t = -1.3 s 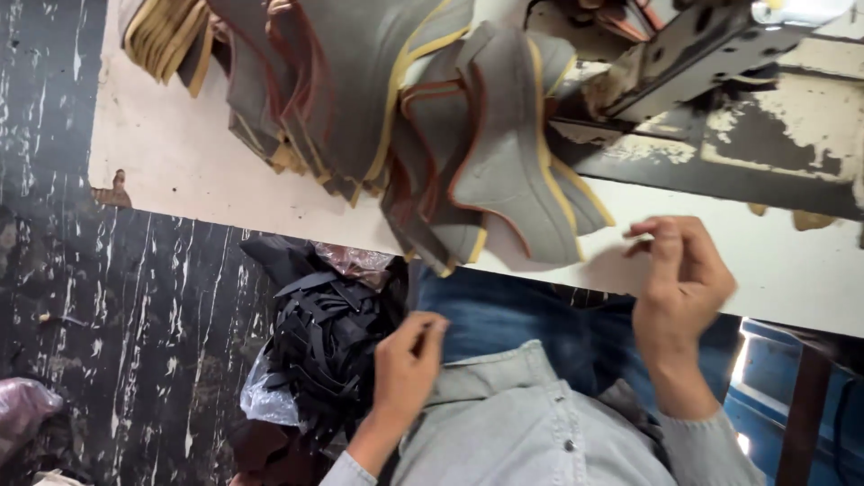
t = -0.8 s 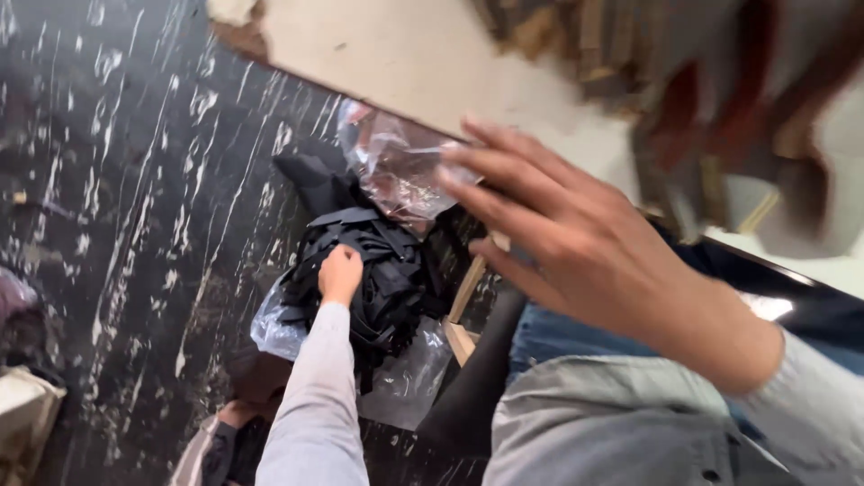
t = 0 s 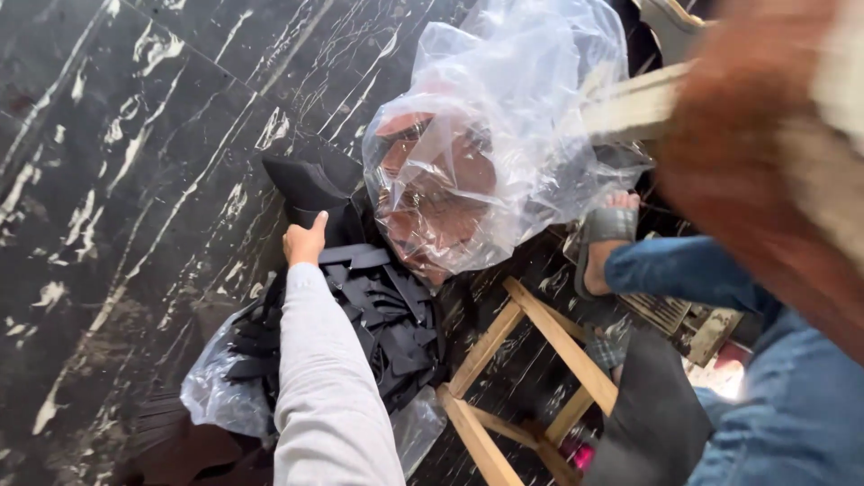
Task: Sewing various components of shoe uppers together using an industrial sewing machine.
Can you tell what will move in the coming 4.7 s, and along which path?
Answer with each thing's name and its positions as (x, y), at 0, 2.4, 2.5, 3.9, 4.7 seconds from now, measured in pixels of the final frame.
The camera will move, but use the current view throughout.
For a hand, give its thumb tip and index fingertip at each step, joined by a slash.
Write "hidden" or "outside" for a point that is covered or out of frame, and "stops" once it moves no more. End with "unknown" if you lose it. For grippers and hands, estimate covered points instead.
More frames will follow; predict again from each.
stack of dark brown lining pieces: (313, 196) (479, 350) (587, 307) (545, 262) (555, 262)
grey shoe upper with yellow edge: (439, 122) (439, 122) (439, 122) (439, 122) (314, 360)
left hand: (324, 215)/(298, 229) outside/(489, 352) (530, 427)/(534, 294) (389, 345)/(343, 308) (282, 389)/(271, 350)
right hand: (750, 302)/(799, 209) (549, 475)/(537, 376) (584, 434)/(590, 358) (503, 263)/(533, 223) (402, 334)/(394, 327)

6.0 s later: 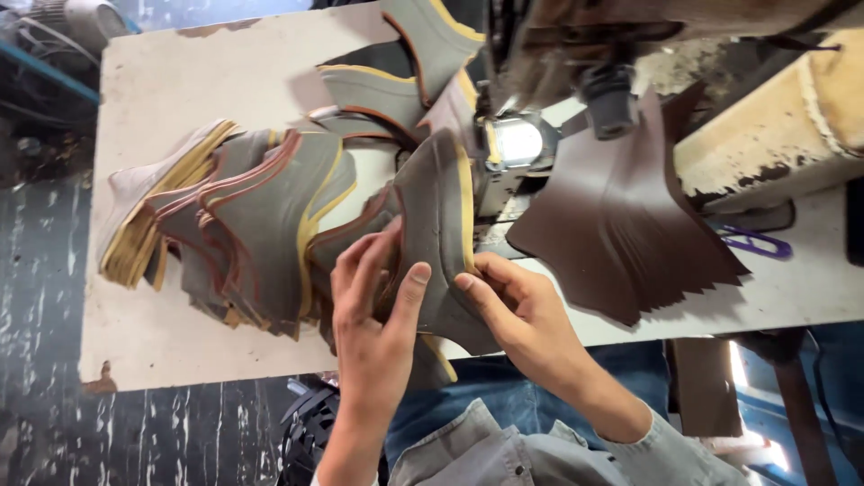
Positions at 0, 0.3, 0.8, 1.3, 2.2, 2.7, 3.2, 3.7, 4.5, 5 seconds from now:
grey shoe upper with yellow edge: (436, 250) (440, 303) (439, 290) (455, 288) (446, 237) (455, 190) (445, 137) (435, 72) (399, 19) (399, 19)
grey shoe upper with yellow edge: hidden hidden hidden hidden hidden hidden hidden (353, 244) (358, 277) (446, 236)
brown lining piece: (439, 257) (440, 312) (441, 302) hidden hidden hidden hidden hidden hidden hidden
brown lining piece: hidden hidden hidden hidden hidden hidden hidden hidden (598, 209) (456, 253)
left hand: (426, 278)/(404, 234) (414, 263)/(433, 250) (436, 222)/(430, 242) (452, 225)/(478, 210) (451, 179)/(448, 144) (474, 221)/(454, 148) (458, 176)/(410, 106) (455, 165)/(450, 127) (369, 297)/(329, 287) (455, 261)/(425, 240)
right hand: (463, 290)/(447, 288) (486, 337)/(486, 344) (494, 337)/(475, 333) (507, 335)/(488, 320) (471, 295)/(463, 297) (508, 227)/(499, 228) (500, 223)/(495, 219) (475, 190)/(477, 198) (626, 222)/(639, 206) (487, 287)/(466, 283)

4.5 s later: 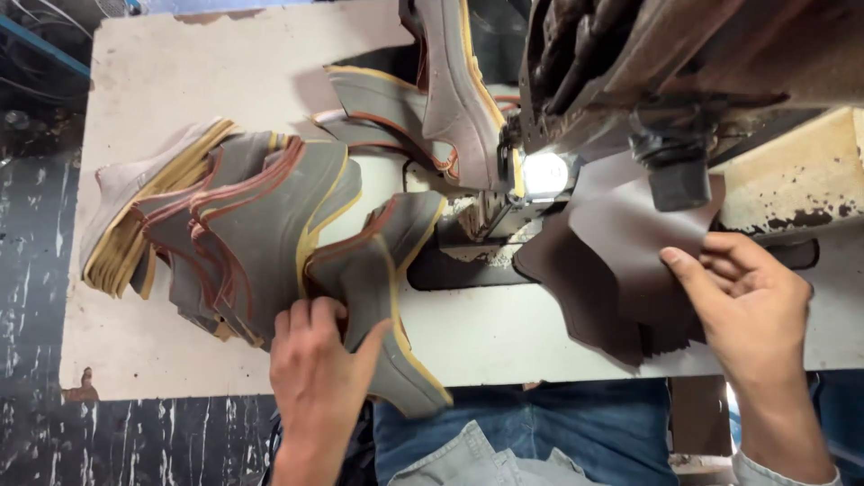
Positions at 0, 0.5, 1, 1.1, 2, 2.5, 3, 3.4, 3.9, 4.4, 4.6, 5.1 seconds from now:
grey shoe upper with yellow edge: (375, 304) (484, 277) (485, 311) (492, 297) (480, 262) (490, 173) (473, 137) (480, 109) (469, 110) stops
grey shoe upper with yellow edge: hidden (375, 260) (375, 260) (375, 260) (375, 260) (375, 260) (375, 260) (375, 260) (375, 260) (360, 257) (366, 258) (473, 252)
brown lining piece: (641, 243) (488, 291) (480, 314) hidden hidden hidden hidden hidden hidden hidden hidden hidden
brown lining piece: hidden hidden hidden hidden hidden hidden hidden hidden (631, 262) (584, 278) (465, 264) (472, 262)
left hand: (385, 322)/(343, 311) (486, 300)/(454, 275) (479, 268)/(501, 223) (491, 264)/(513, 203) (492, 192)/(494, 161) (488, 200)/(487, 134) (497, 243)/(487, 179) (502, 176)/(492, 142) (398, 241)/(355, 203) (343, 289)/(334, 268) (343, 309)/(341, 262) (468, 286)/(458, 244)
right hand: (673, 262)/(690, 244) (520, 332)/(497, 324) (532, 364)/(515, 346) (524, 363)/(506, 335) (515, 312)/(504, 314) (550, 256)/(543, 249) (515, 254)/(503, 257) (534, 214)/(523, 214) (654, 257)/(666, 249) (599, 299)/(593, 278) (520, 296)/(511, 283) (509, 302)/(491, 294)

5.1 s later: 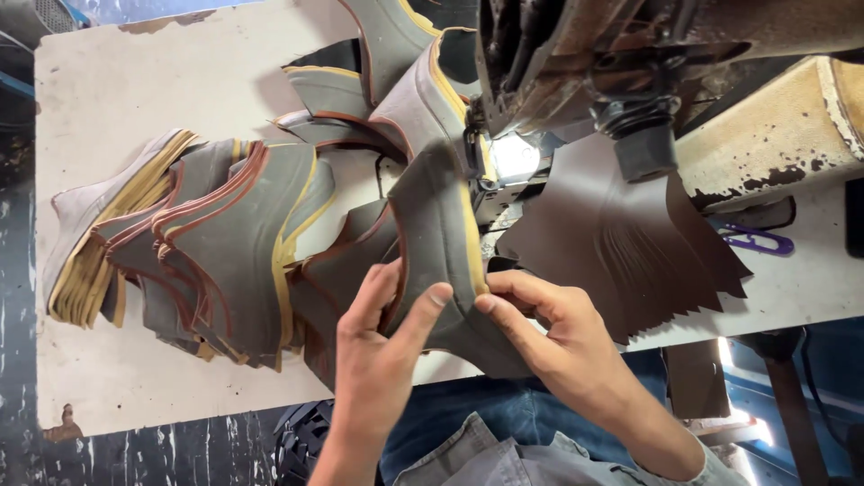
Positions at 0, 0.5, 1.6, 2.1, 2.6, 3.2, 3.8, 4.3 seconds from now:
grey shoe upper with yellow edge: (441, 263) (467, 325) (458, 252) (439, 171) (432, 141) (425, 95) stops
grey shoe upper with yellow edge: hidden hidden hidden hidden hidden hidden (385, 309) (360, 307)
brown lining piece: hidden hidden hidden hidden hidden (583, 232) (574, 253) (543, 280)
left hand: (443, 295)/(429, 252) (450, 266)/(466, 216) (469, 257)/(450, 164) (447, 177)/(367, 88) (458, 218)/(449, 168) (438, 187)/(390, 138) (386, 300)/(349, 277) (335, 286)/(320, 287)
right hand: (487, 307)/(469, 300) (522, 356)/(504, 344) (509, 283)/(491, 291) (520, 251)/(513, 250) (478, 248)/(470, 249) (570, 249)/(600, 237) (606, 280)/(608, 264) (565, 306)/(561, 297)

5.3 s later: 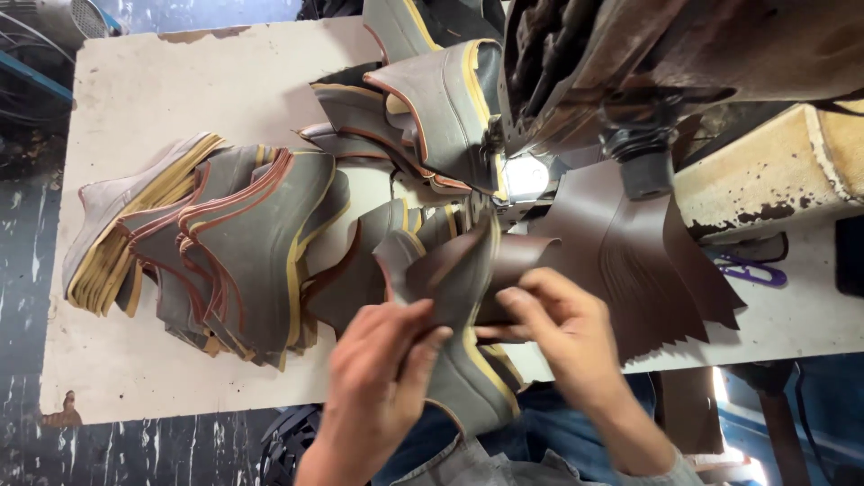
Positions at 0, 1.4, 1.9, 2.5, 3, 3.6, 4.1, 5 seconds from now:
grey shoe upper with yellow edge: hidden (619, 334) (646, 348) (548, 418) (502, 323) (501, 262) (511, 153) (482, 54)
grey shoe upper with yellow edge: (452, 331) (483, 321) (391, 304) (342, 268) stops
brown lining piece: (493, 270) (619, 330) (695, 303) hidden hidden hidden hidden hidden
left hand: (437, 338)/(432, 307) (469, 401)/(467, 390) (458, 311)/(417, 256) (484, 306)/(518, 292) (493, 261)/(508, 202) (494, 191)/(494, 151) (495, 213)/(488, 143) (490, 189)/(483, 156)
right hand: (505, 303)/(494, 292) (581, 351)/(569, 364) (609, 363)/(619, 389) (556, 386)/(552, 396) (514, 361)/(502, 350) (531, 306)/(515, 311) (555, 251)/(545, 245) (550, 250)/(538, 239)

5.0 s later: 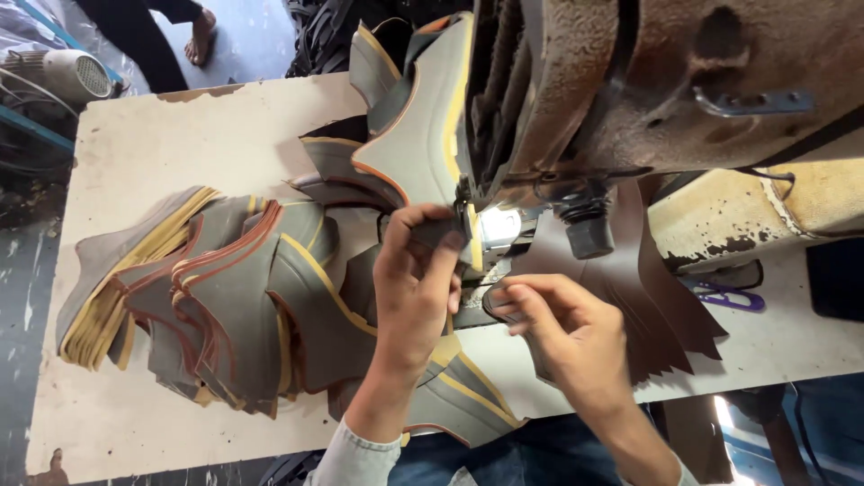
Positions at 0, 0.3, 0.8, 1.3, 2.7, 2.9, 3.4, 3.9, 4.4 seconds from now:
grey shoe upper with yellow edge: (423, 155) (435, 138) stops
grey shoe upper with yellow edge: (321, 321) (321, 321) (348, 325) (450, 348) (447, 329) (452, 287) (449, 225) (439, 183) (442, 154)
brown lining piece: hidden (578, 288) (572, 295) (489, 317) hidden hidden hidden hidden hidden
left hand: (457, 244)/(449, 215) (450, 226)/(432, 191) (347, 340)/(299, 309) (414, 359)/(407, 340) (452, 249)/(447, 199) (467, 308)/(452, 233) (450, 235)/(408, 171) (458, 252)/(451, 214) (453, 235)/(419, 191)
right hand: (518, 297)/(508, 286) (572, 282)/(604, 275) (605, 313)/(604, 301) (518, 357)/(499, 347) (484, 343)/(472, 347) (498, 307)/(486, 311) (506, 299)/(495, 295) (480, 284)/(470, 287) (585, 284)/(598, 280)

